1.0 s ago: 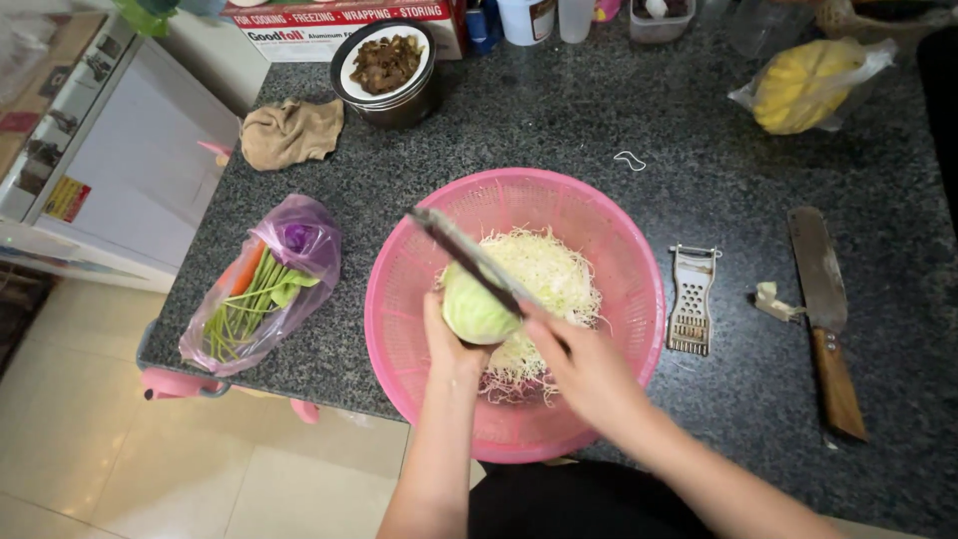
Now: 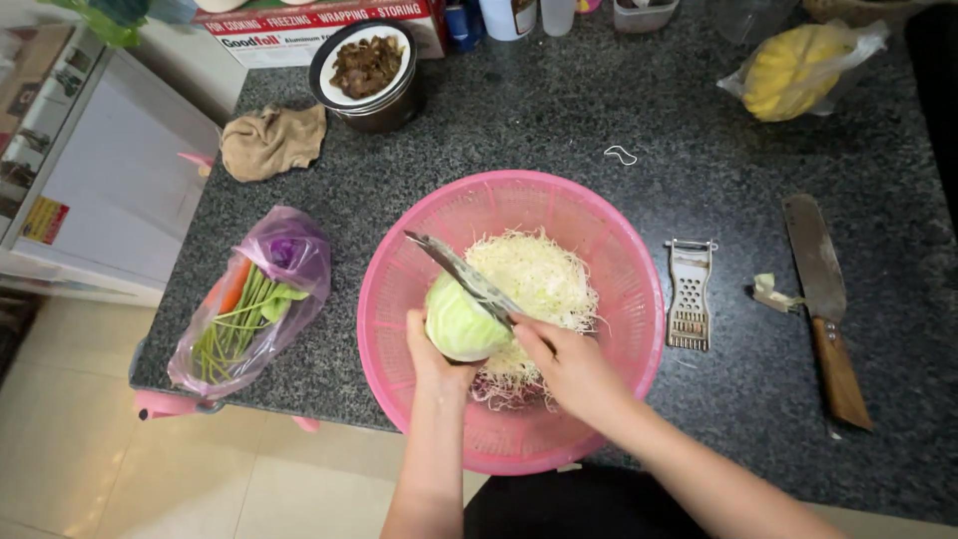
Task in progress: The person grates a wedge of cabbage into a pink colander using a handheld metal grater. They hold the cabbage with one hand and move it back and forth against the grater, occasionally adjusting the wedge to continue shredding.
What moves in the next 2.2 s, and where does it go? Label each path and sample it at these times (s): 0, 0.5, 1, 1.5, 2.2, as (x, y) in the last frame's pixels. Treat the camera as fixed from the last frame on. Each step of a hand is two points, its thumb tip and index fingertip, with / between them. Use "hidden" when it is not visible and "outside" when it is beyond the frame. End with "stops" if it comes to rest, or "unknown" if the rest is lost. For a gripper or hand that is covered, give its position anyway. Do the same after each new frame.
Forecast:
pale green cabbage wedge: (464, 319) (437, 319) (450, 316) (466, 317) (426, 319)
long metal slicer blade with dark handle: (470, 283) (456, 305) (464, 290) (465, 274) (456, 310)
left hand: (434, 306)/(460, 286) (402, 300)/(440, 288) (420, 298)/(448, 285) (439, 300)/(464, 283) (406, 295)/(432, 283)
right hand: (519, 335)/(511, 319) (521, 370)/(509, 345) (516, 347)/(509, 328) (515, 311)/(508, 310) (519, 370)/(512, 357)

